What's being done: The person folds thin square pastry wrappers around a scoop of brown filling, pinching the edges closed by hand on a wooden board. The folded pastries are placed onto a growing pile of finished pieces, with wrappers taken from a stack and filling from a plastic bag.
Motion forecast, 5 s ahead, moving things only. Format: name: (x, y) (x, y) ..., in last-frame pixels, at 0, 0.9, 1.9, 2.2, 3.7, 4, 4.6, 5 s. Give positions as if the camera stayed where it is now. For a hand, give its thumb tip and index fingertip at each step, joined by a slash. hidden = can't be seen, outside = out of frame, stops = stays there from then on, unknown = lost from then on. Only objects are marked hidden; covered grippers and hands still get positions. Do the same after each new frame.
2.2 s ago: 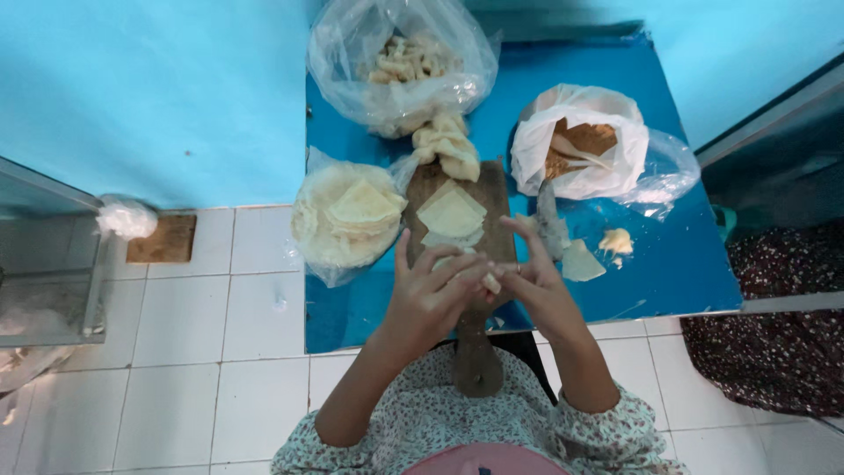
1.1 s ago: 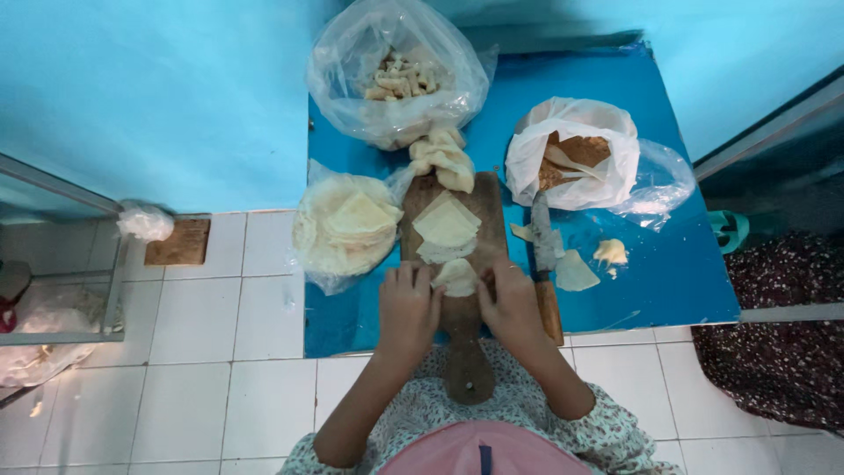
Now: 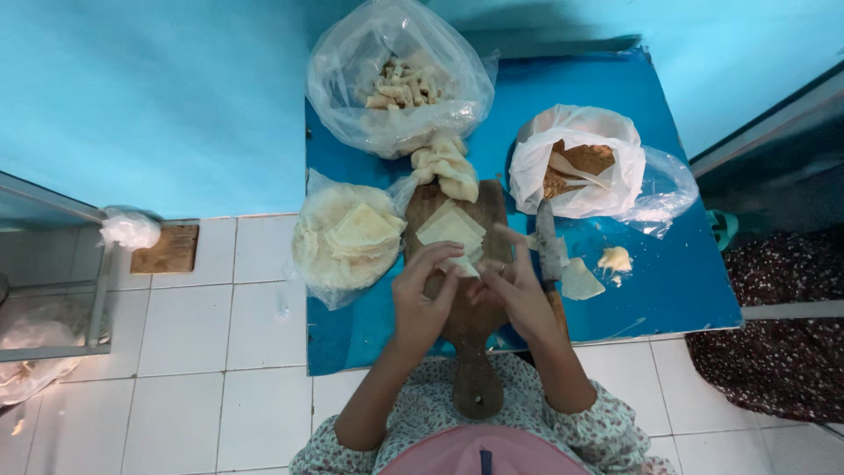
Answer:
thin fan-shaped pastry wrapper: (460, 265) (461, 294) stops
white plastic spoon: (572, 169) (575, 167) (575, 158) (592, 163) (472, 298) (607, 173) (573, 161) (571, 162)
left hand: (455, 270)/(457, 253) (448, 303)/(447, 286) (446, 317)/(452, 292) (447, 313)/(451, 297) (435, 311)/(433, 295) stops
right hand: (481, 269)/(496, 228) (591, 184)/(609, 166) (592, 156)/(606, 138) (610, 153)/(632, 139) (518, 316)/(519, 314) (628, 190)/(643, 185) (603, 151)/(627, 139) (589, 150)/(611, 132)

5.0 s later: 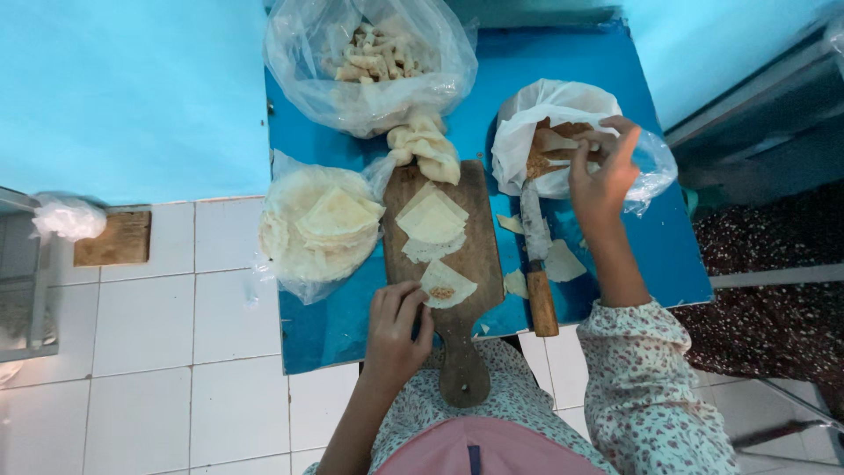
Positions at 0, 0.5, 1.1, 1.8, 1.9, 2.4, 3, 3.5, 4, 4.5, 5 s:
white plastic spoon: (563, 142) (575, 168) (467, 284) (465, 291) (469, 289) (457, 280) (523, 238) (560, 147) stops
left hand: (425, 309)/(423, 295) (425, 312)/(425, 300) (423, 312)/(422, 302) (425, 313)/(421, 296) (425, 312)/(421, 295) (425, 311)/(421, 296) (418, 314)/(417, 296) (421, 312)/(408, 300) (430, 306)/(423, 297) (431, 306)/(425, 296) (441, 313)/(443, 293)
right hand: (583, 129)/(610, 111) (628, 163)/(666, 152) (512, 293)/(529, 286) (511, 303)/(522, 305) (519, 304)/(527, 306) (506, 303)/(512, 303) (570, 268)/(565, 271) (551, 219)/(587, 191) (465, 296)/(481, 262) (453, 299)/(463, 285) (454, 301)/(464, 285)

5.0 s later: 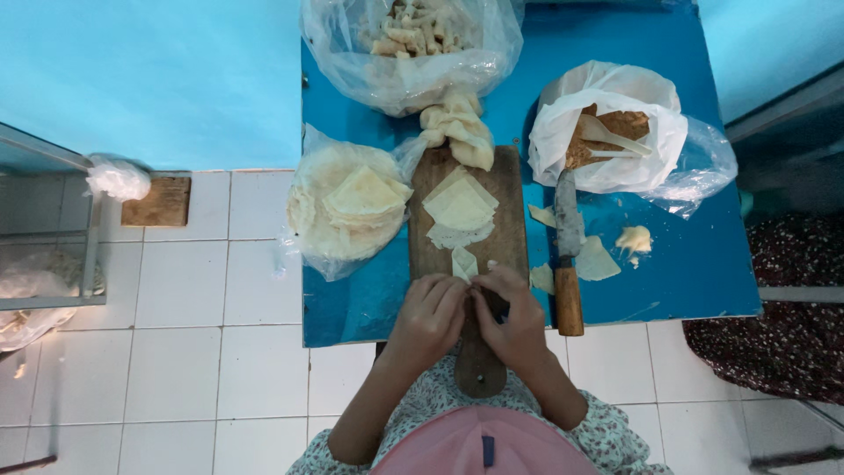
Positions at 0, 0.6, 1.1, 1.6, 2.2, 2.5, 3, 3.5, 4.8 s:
left hand: (461, 303)/(464, 283) (446, 311)/(458, 287) (457, 298)/(459, 283) (454, 288)/(456, 279) (453, 282)/(453, 278) (453, 289)/(456, 280) (448, 287)/(457, 277) (449, 271)/(455, 268) (459, 268)/(459, 264)
right hand: (476, 292)/(488, 277) (478, 306)/(479, 262) (474, 294)/(472, 274) (474, 281)/(459, 232) (480, 292)/(478, 278) (472, 286)/(472, 271) (478, 276)/(471, 235) (478, 266)/(473, 248) (486, 272)/(481, 262)

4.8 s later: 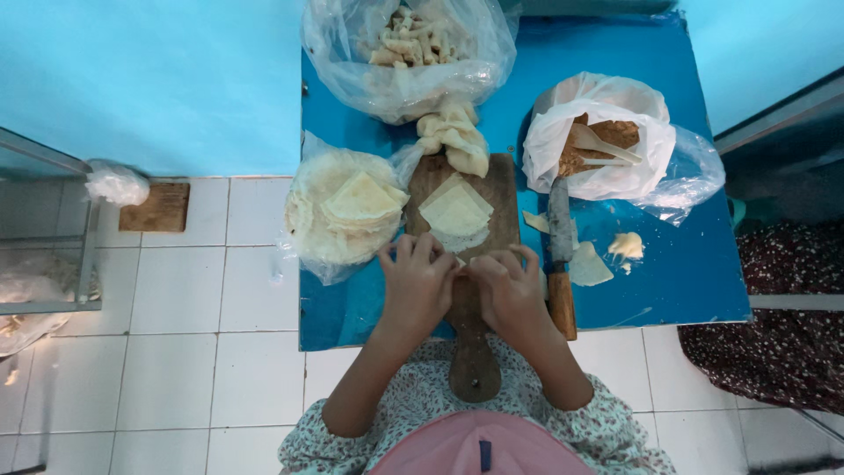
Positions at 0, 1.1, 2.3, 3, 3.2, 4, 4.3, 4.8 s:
thin fan-shaped pastry wrapper: (459, 265) (499, 304) hidden hidden hidden hidden hidden hidden
wooden-handled knife: (561, 256) (561, 256) (739, 261) (699, 257) stops
small stack of pastry wrappers: (456, 212) (456, 212) (456, 212) (456, 212) (456, 212) (465, 209) (464, 228) (475, 239)
left hand: (454, 271)/(453, 268) (490, 318)/(501, 298) (479, 218)/(481, 196) (449, 244)/(437, 219) (450, 235)/(425, 200) (455, 216)/(444, 208) (466, 230)/(460, 216) (468, 250)/(459, 223)
right hand: (479, 275)/(475, 265) (509, 299)/(525, 253) (730, 294)/(816, 285) (677, 270)/(752, 253) (589, 257)/(614, 233) (481, 244)/(510, 185) (489, 264)/(512, 199) (494, 259)/(532, 197)

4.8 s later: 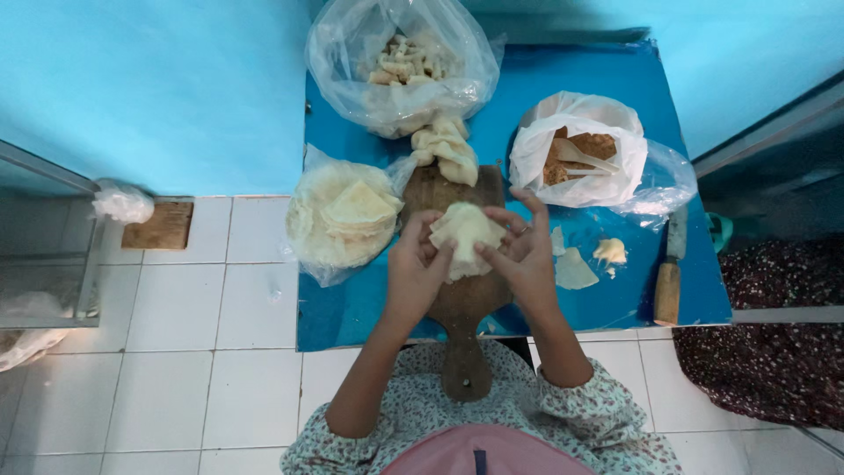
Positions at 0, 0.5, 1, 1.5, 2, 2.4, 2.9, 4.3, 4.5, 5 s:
white plastic spoon: (579, 156) (579, 156) (579, 156) (579, 156) (577, 154) (571, 148) (570, 152) (591, 168) stops
small stack of pastry wrappers: (464, 240) (461, 269) stops
left hand: (454, 243)/(446, 219) (443, 284)/(434, 240) (452, 297)/(439, 250) (446, 299)/(441, 264) (443, 310)/(433, 280) (440, 314)/(426, 296) (443, 313)/(429, 299) (442, 309)/(436, 303) (446, 306)/(439, 304) (448, 304)/(441, 285)
right hand: (478, 251)/(512, 194) (467, 282)/(487, 228) (508, 254)/(524, 224) (478, 293)/(486, 261) (594, 171)/(607, 150) (583, 154)/(575, 135) (592, 149)/(598, 128) (631, 174)/(649, 156) (636, 182)/(653, 165) (633, 174)/(650, 156)

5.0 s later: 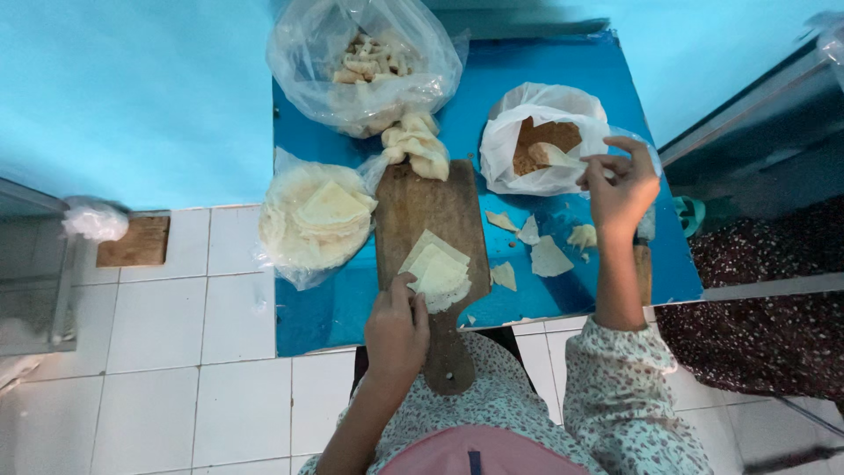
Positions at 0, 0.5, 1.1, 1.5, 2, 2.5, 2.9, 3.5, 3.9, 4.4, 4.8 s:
white plastic spoon: (558, 157) (469, 280) (451, 291) (460, 290) (574, 160) (530, 145) stops
left hand: (421, 297)/(413, 278) (415, 300)/(404, 276) (412, 298)/(402, 275) (414, 298)/(402, 275) (427, 297)/(419, 276) (431, 298)/(425, 278) (429, 294)/(427, 278) (429, 296)/(425, 278) (431, 303)/(432, 287) stops
right hand: (593, 158)/(608, 140) (506, 276)/(512, 254) (490, 292)/(486, 290) (503, 293)/(504, 285) (596, 163)/(614, 155) (460, 283)/(469, 252) (450, 282)/(462, 247) (443, 294)/(446, 276) (445, 302)/(448, 275) (454, 305)/(451, 266) (449, 297)/(445, 281)

